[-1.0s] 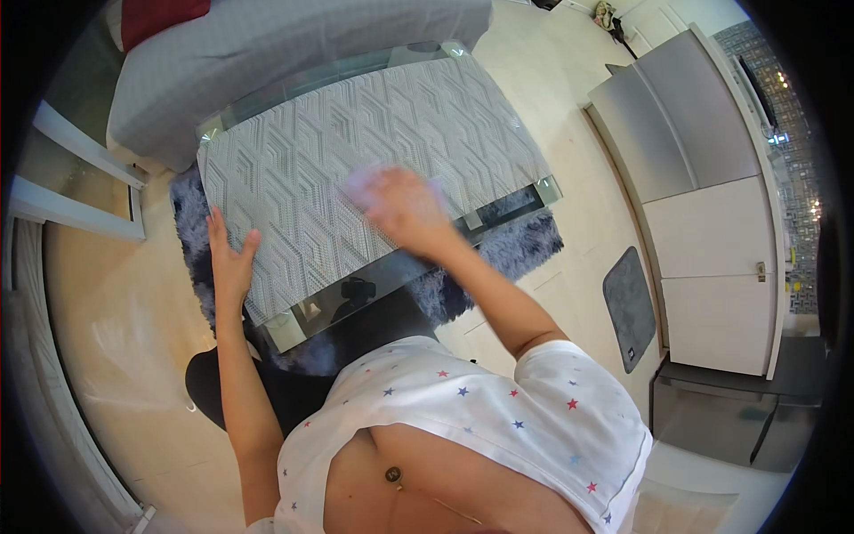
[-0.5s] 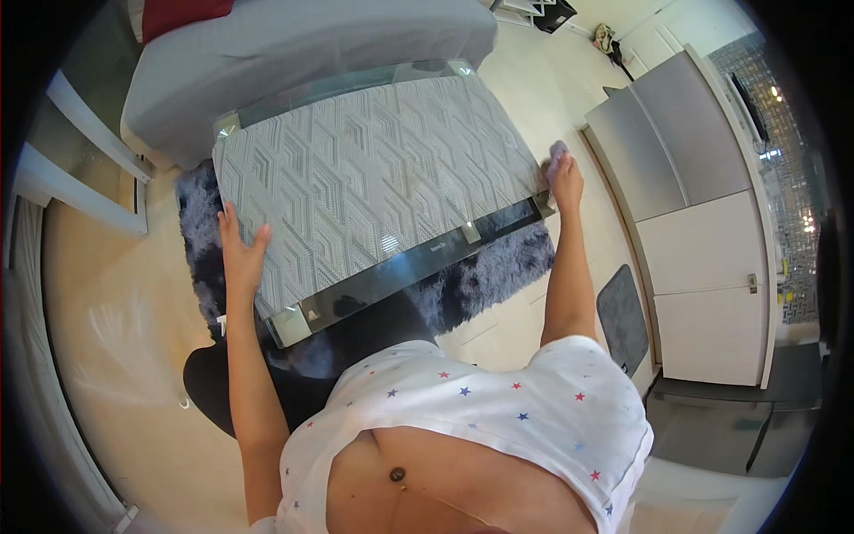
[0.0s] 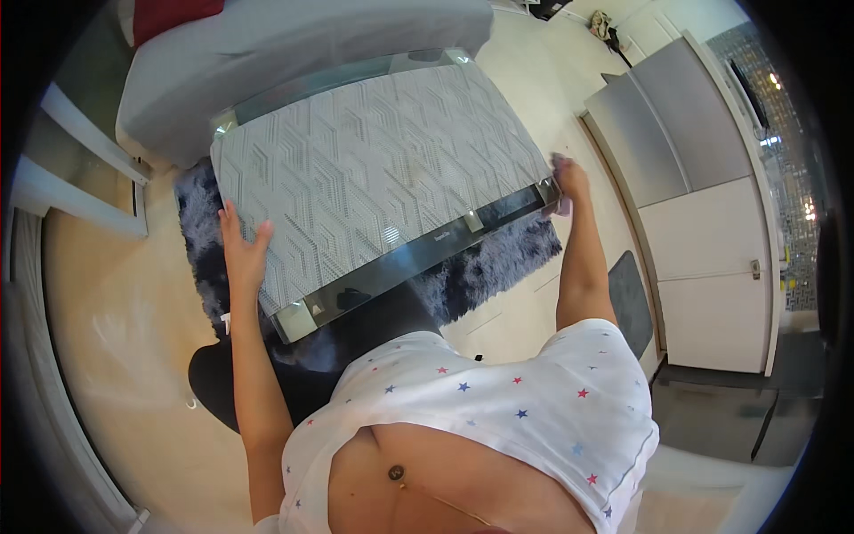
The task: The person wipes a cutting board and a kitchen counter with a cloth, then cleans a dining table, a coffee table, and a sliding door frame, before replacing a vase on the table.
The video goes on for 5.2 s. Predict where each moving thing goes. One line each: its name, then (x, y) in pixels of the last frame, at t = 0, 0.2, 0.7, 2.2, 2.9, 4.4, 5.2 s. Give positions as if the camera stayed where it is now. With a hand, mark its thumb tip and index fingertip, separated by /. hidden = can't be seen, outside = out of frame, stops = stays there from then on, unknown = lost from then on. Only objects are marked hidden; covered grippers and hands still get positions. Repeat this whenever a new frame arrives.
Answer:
purple cleaning cloth: (562, 190) (522, 163) (563, 153) (468, 182) (454, 196) (345, 246) (327, 255)
white vase with feathery plumes: (192, 403) (192, 403) (192, 403) (202, 133) (404, 115) (397, 120) (397, 120)
white spray bottle: (226, 323) (226, 323) (226, 323) (226, 323) hidden (250, 341) (173, 348)
left hand: (269, 224)/(227, 202) (262, 229)/(221, 208) (271, 220)/(234, 200) (170, 116)/(163, 111) (424, 97)/(401, 69) (264, 342)/(230, 340) (204, 337)/(175, 341)
right hand: (558, 159)/(561, 162) (533, 161)/(528, 165) (555, 142)/(557, 136) (492, 160)/(489, 144) (455, 154)/(460, 145) (356, 272)/(349, 236) (344, 289)/(328, 262)

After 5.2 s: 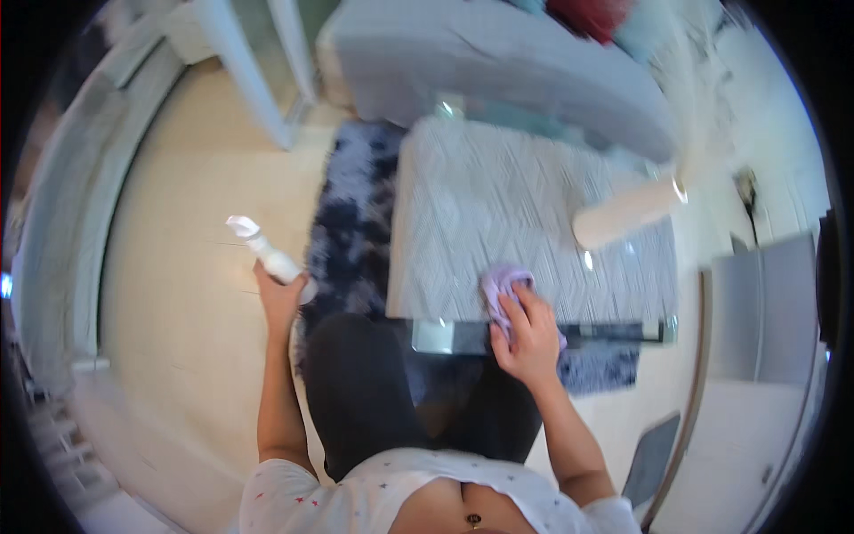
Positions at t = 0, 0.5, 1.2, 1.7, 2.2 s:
purple cleaning cloth: (506, 291) (500, 302) (492, 344) (389, 479) hidden
white spray bottle: (275, 262) (533, 213) (550, 241) (557, 239) (557, 239)
left hand: (310, 273)/(274, 254) (531, 274)/(521, 193) (507, 325)/(489, 213) (347, 480)/(335, 402) (21, 313)/(24, 295)
right hand: (498, 329)/(506, 298) (503, 338)/(502, 312) (498, 348)/(495, 324) (335, 439)/(353, 411) unknown

